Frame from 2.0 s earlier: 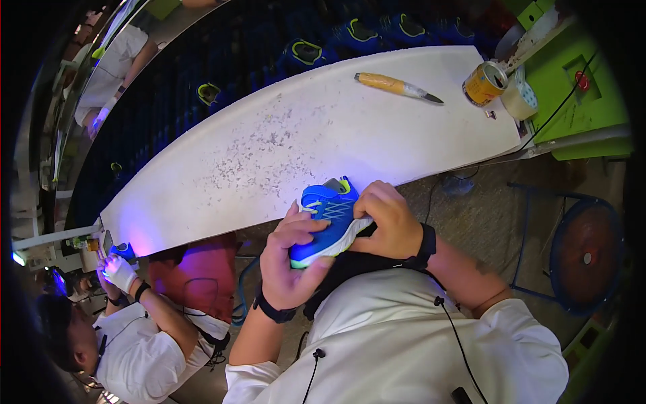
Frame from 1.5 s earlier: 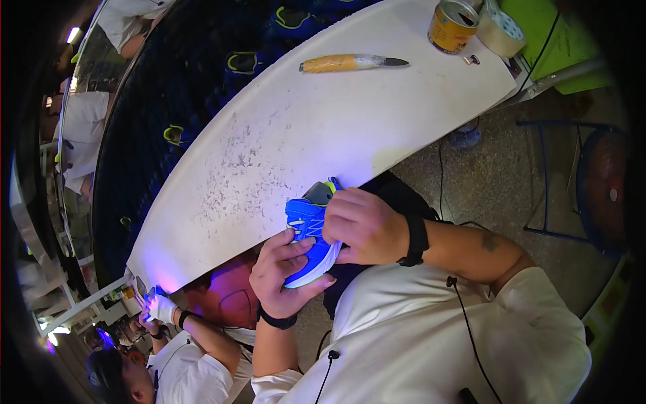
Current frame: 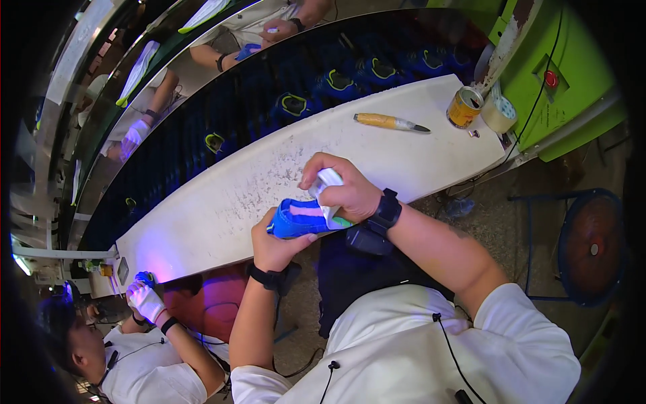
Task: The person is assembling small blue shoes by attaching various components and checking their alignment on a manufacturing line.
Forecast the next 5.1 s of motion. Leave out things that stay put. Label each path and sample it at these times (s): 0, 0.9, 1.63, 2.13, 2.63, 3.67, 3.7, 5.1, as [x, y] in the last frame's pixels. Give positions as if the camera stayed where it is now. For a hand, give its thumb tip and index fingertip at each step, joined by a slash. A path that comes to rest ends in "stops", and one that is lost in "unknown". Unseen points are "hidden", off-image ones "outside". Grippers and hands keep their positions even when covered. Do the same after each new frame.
blue shoe upper: [296, 219] [321, 198] [313, 243] hidden hidden hidden hidden hidden
white and lime sole: [329, 197] [345, 193] [325, 260] hidden hidden hidden hidden hidden
blue shoe upper: [291, 106] [291, 106] [291, 106] [291, 106] [291, 106] [342, 210] stops
white and lime sole: hidden hidden hidden hidden hidden outside outside [385, 231]
left hand: [315, 235]/[296, 212] [344, 225]/[316, 188] [302, 259]/[292, 248] [257, 247]/[268, 234] [241, 255]/[251, 241] [329, 238]/[316, 224] [330, 239]/[316, 223] [352, 217]/[340, 192]
right hand: [319, 205]/[300, 185] [335, 190]/[315, 158] [336, 258]/[314, 218] unknown

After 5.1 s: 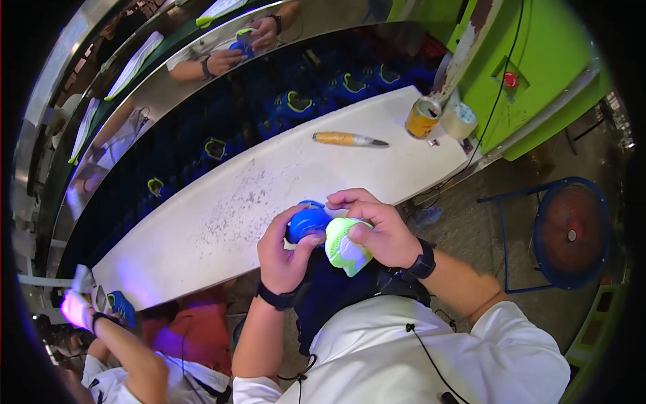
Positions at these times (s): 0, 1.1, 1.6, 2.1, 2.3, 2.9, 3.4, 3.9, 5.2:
blue shoe upper: [307, 223] [328, 255] [339, 252] [355, 228] [357, 222] [307, 258] [306, 261] [294, 262] [312, 213]
white and lime sole: [347, 243] [342, 281] [347, 272] [365, 242] [366, 235] [315, 276] [317, 282] [303, 282] [320, 213]
left hand: [315, 233]/[302, 210] [340, 291]/[317, 286] [343, 278]/[324, 276] [354, 256]/[341, 250] [353, 247]/[339, 242] [332, 285]/[299, 263] [332, 289]/[299, 266] [321, 295]/[293, 269] [319, 243]/[288, 211]
right hand: [349, 229]/[346, 228] [346, 288]/[356, 272] [352, 274]/[344, 244] [380, 208]/[358, 221] [380, 214]/[367, 211] [337, 279]/[323, 250] [324, 288]/[338, 265] [322, 278]/[326, 262] [306, 204]/[286, 177]

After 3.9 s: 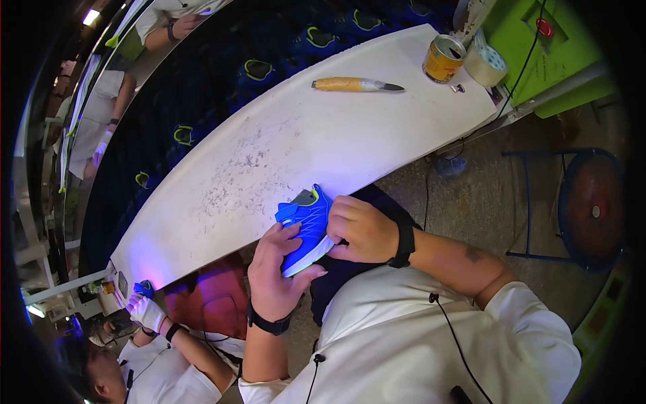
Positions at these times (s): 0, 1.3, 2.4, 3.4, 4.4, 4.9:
blue shoe upper: [306, 224] [294, 193] [311, 175] [325, 184] [319, 186] [320, 199]
white and lime sole: [310, 258] [321, 181] [330, 162] [339, 210] [337, 205] [336, 220]
knife with yellow taped handle: [357, 85] [357, 85] [357, 85] [356, 86] [323, 143] [367, 149]
left hand: [329, 271]/[296, 244] [325, 214]/[286, 179] [339, 197]/[302, 159] [330, 208]/[328, 167] [349, 214]/[314, 167] [348, 221]/[306, 175]
right hand: [332, 250]/[335, 233] [297, 178]/[277, 140] [310, 149]/[281, 130] [353, 93]/[351, 67] [316, 123]/[312, 149] [363, 124]/[355, 140]

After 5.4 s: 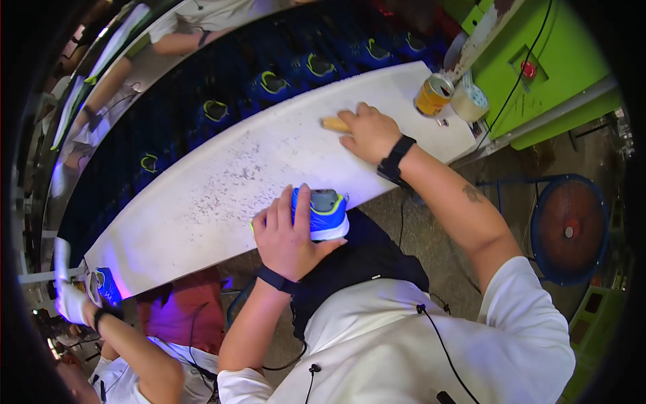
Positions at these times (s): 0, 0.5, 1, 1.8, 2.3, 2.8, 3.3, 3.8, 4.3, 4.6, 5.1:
blue shoe upper: [316, 211] [245, 143] hidden hidden hidden hidden hidden hidden hidden hidden hidden
white and lime sole: [327, 233] [266, 179] hidden hidden hidden hidden hidden hidden hidden hidden hidden
knife with yellow taped handle: [348, 127] [355, 138] [362, 149] stops
blue shoe upper: [272, 84] [272, 84] [261, 89] [236, 206] [245, 195] [279, 202] [309, 206] [309, 223] [317, 224] stops
white and lime sole: hidden hidden hidden hidden outside [350, 160] [339, 228] [335, 249] [340, 254] stops
left hand: [340, 240]/[304, 189] [245, 221]/[203, 195] [277, 76]/[246, 82] [231, 221]/[239, 201] [301, 216]/[284, 180] [289, 190]/[279, 171] [311, 217]/[293, 200] [329, 259]/[310, 255] [335, 265]/[314, 259] [332, 269]/[311, 264] [331, 266]/[316, 266]
right hand: [347, 139]/[344, 115] [268, 104]/[259, 78] unknown

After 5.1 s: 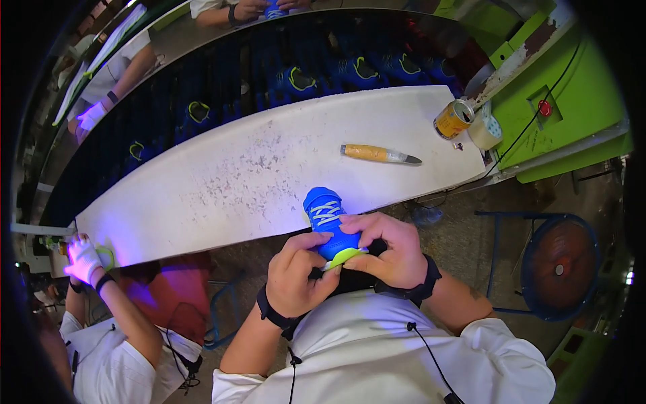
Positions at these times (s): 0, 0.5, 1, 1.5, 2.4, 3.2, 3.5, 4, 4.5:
blue shoe upper: [330, 221] [337, 208] [342, 197] [310, 226] [299, 225] [311, 182] [284, 199] [282, 209] [319, 177]
white and lime sole: [345, 258] [364, 239] [358, 219] [317, 254] [299, 261] [338, 195] [304, 183] [308, 181] [341, 185]
left hand: [334, 266]/[320, 263] [356, 245]/[340, 237] [353, 234]/[327, 223] [322, 266]/[295, 238] [312, 276]/[285, 245] [323, 210]/[292, 154] [311, 227]/[290, 194] [303, 230]/[282, 201] [333, 202]/[308, 182]
right hand: [346, 265]/[364, 246] [376, 212]/[350, 217] [372, 194]/[353, 199] [323, 259]/[337, 234] [310, 258]/[321, 245] [336, 151]/[320, 133] [294, 217]/[277, 174] [309, 202]/[292, 150] [320, 148]/[303, 150]

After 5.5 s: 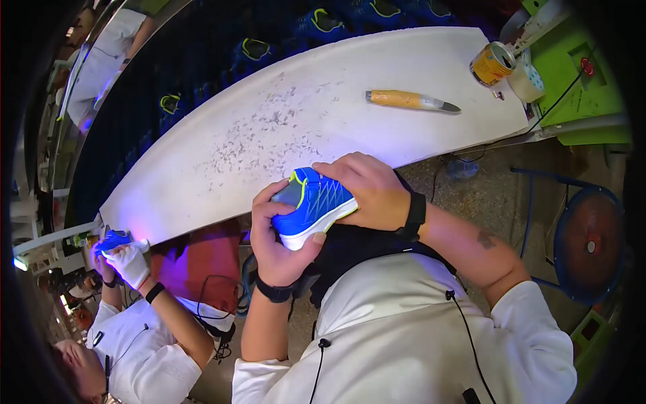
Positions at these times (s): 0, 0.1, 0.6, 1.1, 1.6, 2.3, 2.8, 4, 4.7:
blue shoe upper: [312, 199] [311, 196] [315, 161] hidden hidden hidden hidden hidden hidden
white and lime sole: [321, 224] [320, 222] [329, 186] hidden hidden hidden hidden hidden hidden
blue shoe upper: [325, 23] [325, 23] [325, 23] [325, 23] [325, 23] [298, 41] [287, 99] [336, 177] [343, 205]
white and lime sole: hidden hidden hidden hidden hidden outside hidden [359, 207] [364, 248]
left hand: [327, 234]/[288, 205] [315, 225]/[286, 205] [266, 177]/[269, 168] [290, 195]/[273, 175] [277, 191]/[262, 165] [318, 33]/[286, 30] [271, 114]/[281, 71] [355, 227]/[329, 213] [359, 261]/[333, 252]
right hand: [334, 213]/[318, 169] [336, 215]/[318, 167] [349, 194]/[330, 147] unknown

